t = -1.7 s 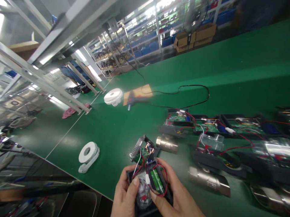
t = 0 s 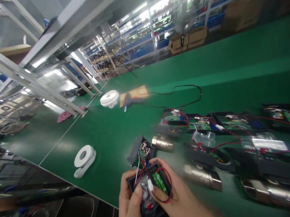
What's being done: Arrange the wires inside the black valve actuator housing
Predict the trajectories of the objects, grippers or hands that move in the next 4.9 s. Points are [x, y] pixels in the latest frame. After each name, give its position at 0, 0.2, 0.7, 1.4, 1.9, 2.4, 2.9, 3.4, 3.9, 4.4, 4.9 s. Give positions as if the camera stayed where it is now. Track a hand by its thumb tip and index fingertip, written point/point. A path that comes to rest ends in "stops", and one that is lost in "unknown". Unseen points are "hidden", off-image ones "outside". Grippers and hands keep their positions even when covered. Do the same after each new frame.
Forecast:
black valve actuator housing with wires: [149, 190] [148, 193] [149, 189] [146, 192] [152, 190] [154, 188] [152, 188] [152, 187] [151, 186] [152, 187] [154, 184]
left hand: [138, 182]/[138, 174] [138, 179]/[140, 173] [138, 203]/[138, 177] [134, 195]/[139, 176] [143, 200]/[141, 176] [145, 195]/[143, 174] [144, 195]/[143, 175] [141, 193]/[142, 173] stops
right hand: [148, 187]/[148, 163] [146, 184]/[147, 165] [147, 178]/[153, 163] [143, 179]/[151, 172] [148, 167]/[155, 167] [149, 169]/[155, 168] [145, 172]/[152, 162] [144, 175]/[152, 167] [144, 175]/[152, 168] [145, 174]/[153, 168] [151, 189]/[161, 158]

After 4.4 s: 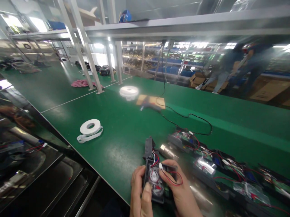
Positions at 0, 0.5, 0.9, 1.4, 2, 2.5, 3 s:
right hand: [158, 167]/[161, 166] [160, 180]/[168, 163] [161, 180]/[169, 160] [163, 167]/[163, 160] [160, 166]/[161, 164] stops

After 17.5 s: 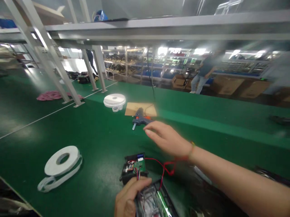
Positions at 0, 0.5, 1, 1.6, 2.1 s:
black valve actuator housing with wires: [153, 200] outside outside outside outside
left hand: [130, 200]/[151, 183] [130, 201]/[146, 181] [135, 194]/[142, 177] [137, 188]/[141, 175] [138, 187]/[142, 180]
right hand: [144, 133]/[143, 132] outside/[147, 215] outside outside outside

